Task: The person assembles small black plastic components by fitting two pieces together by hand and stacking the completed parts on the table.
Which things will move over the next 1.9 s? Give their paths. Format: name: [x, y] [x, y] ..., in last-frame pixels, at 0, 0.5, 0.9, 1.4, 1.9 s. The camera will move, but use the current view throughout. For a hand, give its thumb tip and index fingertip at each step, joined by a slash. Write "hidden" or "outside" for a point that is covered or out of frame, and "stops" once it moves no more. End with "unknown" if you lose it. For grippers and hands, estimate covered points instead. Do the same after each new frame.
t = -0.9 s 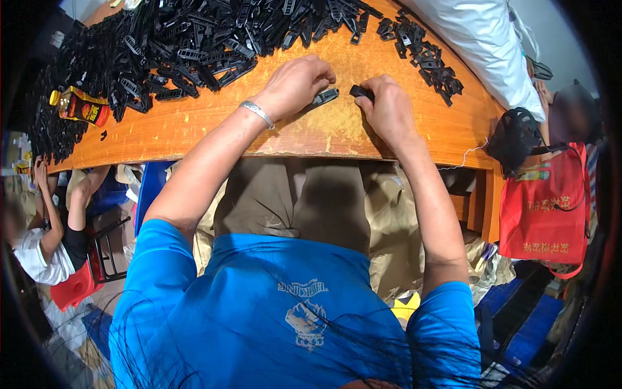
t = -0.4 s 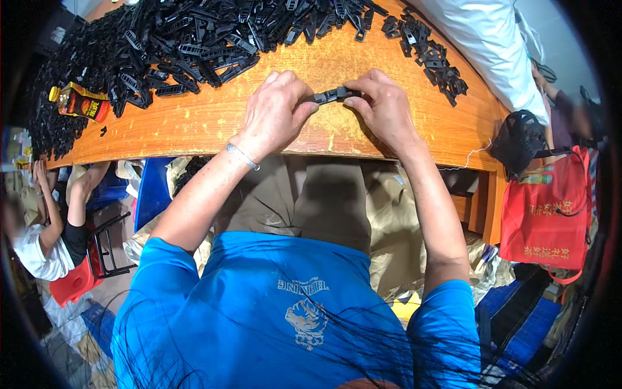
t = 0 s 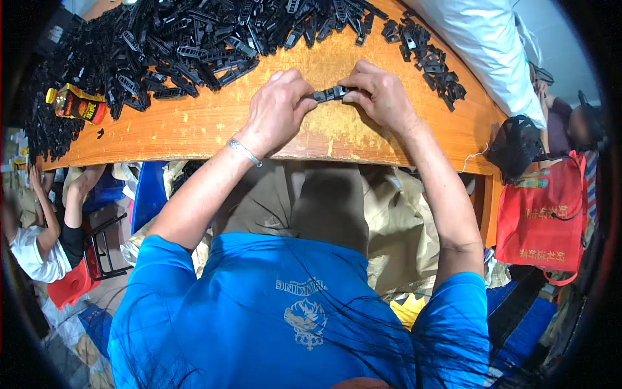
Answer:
long black plastic clip piece: [326, 95] [324, 95] [268, 113] hidden hidden
small black plastic piece: [344, 90] [342, 90] [283, 110] hidden hidden
small black plastic piece: [362, 37] [362, 37] [362, 37] [360, 33] [373, 65]
left hand: [313, 104]/[308, 95] [314, 101]/[310, 94] [253, 119]/[249, 112] [298, 67]/[298, 48] [331, 46]/[328, 39]
right hand: [345, 98]/[343, 85] [340, 99]/[338, 84] [322, 110]/[322, 98] [370, 43]/[360, 36] [367, 69]/[367, 57]

